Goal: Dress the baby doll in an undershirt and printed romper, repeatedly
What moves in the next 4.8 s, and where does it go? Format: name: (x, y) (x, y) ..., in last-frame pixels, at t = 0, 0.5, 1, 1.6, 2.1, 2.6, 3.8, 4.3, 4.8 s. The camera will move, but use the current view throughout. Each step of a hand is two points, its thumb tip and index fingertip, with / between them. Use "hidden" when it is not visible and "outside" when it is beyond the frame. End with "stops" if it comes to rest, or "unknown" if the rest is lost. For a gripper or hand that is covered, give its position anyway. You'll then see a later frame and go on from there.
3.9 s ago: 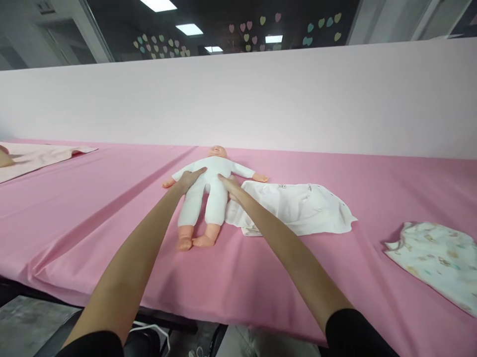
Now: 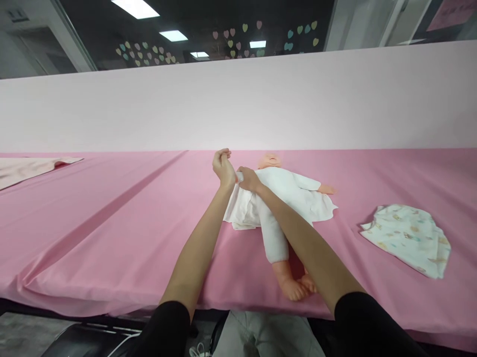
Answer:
white printed long-sleeved baby shirt: (247, 208) (249, 206) (250, 207) (243, 205) (243, 205) (249, 203) (249, 200) (249, 199) (251, 189)
left hand: (222, 154)/(227, 151) (244, 180)/(233, 170) (240, 186)/(239, 178) (227, 174)/(232, 165) (231, 173)/(239, 162) (235, 175)/(238, 166) (249, 178)/(249, 168) (249, 171)/(247, 160) (272, 173)/(267, 163)
right hand: (242, 182)/(236, 175) (250, 170)/(251, 163) (246, 178)/(242, 170) (246, 179)/(242, 174) (245, 179)/(244, 180) (254, 190)/(252, 182) (286, 175)/(286, 184) (282, 176)/(288, 182) (275, 176)/(278, 183)

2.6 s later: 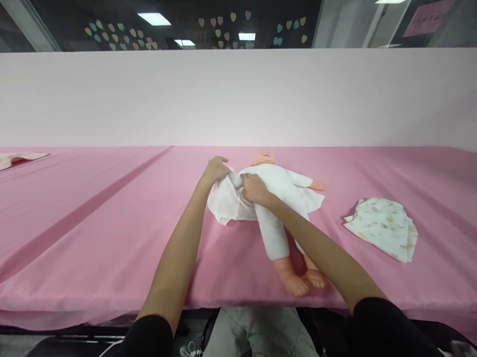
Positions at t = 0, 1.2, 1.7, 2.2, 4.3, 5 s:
baby doll with white cloth body: (274, 187) (271, 189) (269, 189) (264, 191) stops
white printed long-sleeved baby shirt: (238, 200) (240, 197) (239, 196) (241, 185) (248, 192) (249, 194)
left hand: (224, 172)/(227, 162) (239, 175)/(239, 164) (238, 167)/(237, 157) (262, 170)/(257, 160) (246, 173)/(246, 175) (265, 178)/(264, 170)
right hand: (244, 187)/(242, 178) (275, 172)/(275, 181) (272, 172)/(277, 179) (265, 172)/(268, 179) (264, 174)/(272, 179) (273, 176)/(271, 186)

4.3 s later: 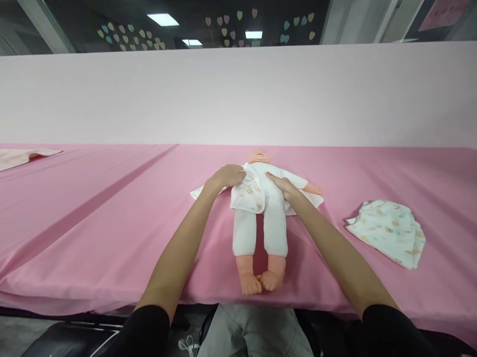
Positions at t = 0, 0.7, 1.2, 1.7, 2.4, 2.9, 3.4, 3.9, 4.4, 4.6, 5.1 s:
white printed long-sleeved baby shirt: (248, 191) (250, 193) (247, 181) stops
left hand: (246, 172)/(246, 174) (265, 177)/(266, 169) (277, 165)/(270, 158) (295, 182)/(287, 174) (292, 170)/(292, 156) (281, 178)/(291, 172) (278, 178)/(288, 172) (281, 181)/(287, 176) (290, 183)/(291, 174) (285, 182)/(291, 173) (285, 182)/(289, 177)
right hand: (265, 174)/(274, 178) (274, 175)/(272, 186) (276, 182)/(273, 186) (278, 188)/(277, 186) (296, 184)/(298, 176) (309, 174)/(311, 170) (308, 171)/(308, 167) (306, 172)/(305, 163) (304, 170)/(301, 164) (305, 171)/(302, 165) (301, 173)/(296, 167)

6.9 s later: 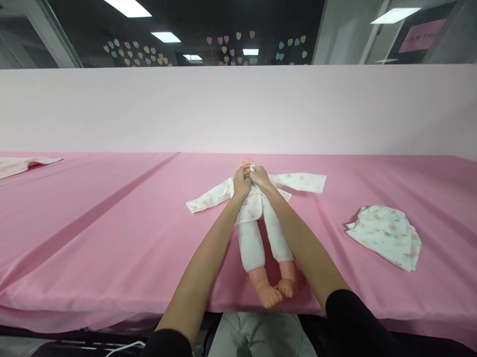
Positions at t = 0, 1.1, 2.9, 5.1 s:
baby doll with white cloth body: (259, 199) (263, 200) (258, 193) (267, 191)
white printed long-sleeved baby shirt: (251, 199) (257, 201) (236, 204) (236, 204)
white printed baby pants: (386, 234) (386, 234) (386, 234) outside
left hand: (247, 179)/(251, 167) (258, 197)/(248, 189) (243, 189)/(241, 183) unknown
right hand: (252, 173)/(249, 176) (258, 185)/(262, 184) (257, 184)/(268, 185) unknown

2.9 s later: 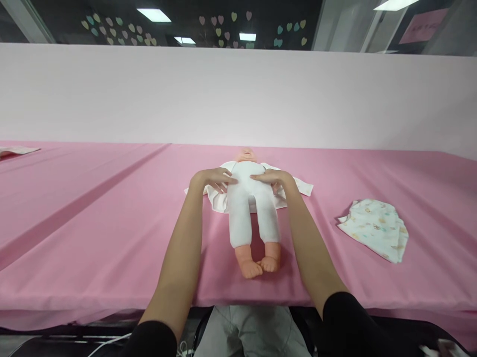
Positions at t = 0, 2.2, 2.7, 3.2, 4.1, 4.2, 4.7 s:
baby doll with white cloth body: (250, 186) (241, 202) stops
white printed baby pants: (376, 227) outside (405, 300) (349, 216) (276, 228) (272, 227) (264, 191)

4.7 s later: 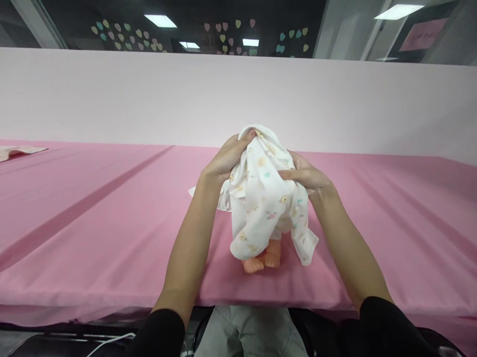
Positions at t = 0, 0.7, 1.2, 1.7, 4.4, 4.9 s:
baby doll with white cloth body: (264, 256) (264, 256) (264, 256) (264, 256) (259, 209) (250, 187)
white printed baby pants: (265, 193) (274, 186) (273, 184) (270, 186) (253, 205) (241, 211)
left hand: (257, 129)/(262, 145) (271, 148)/(275, 150) (270, 149)/(275, 149) (268, 161)/(275, 156) unknown
right hand: (276, 178)/(262, 154) (277, 171)/(268, 161) (277, 171)/(262, 159) (279, 164)/(262, 158) (262, 196)/(241, 164) (235, 202)/(251, 163)

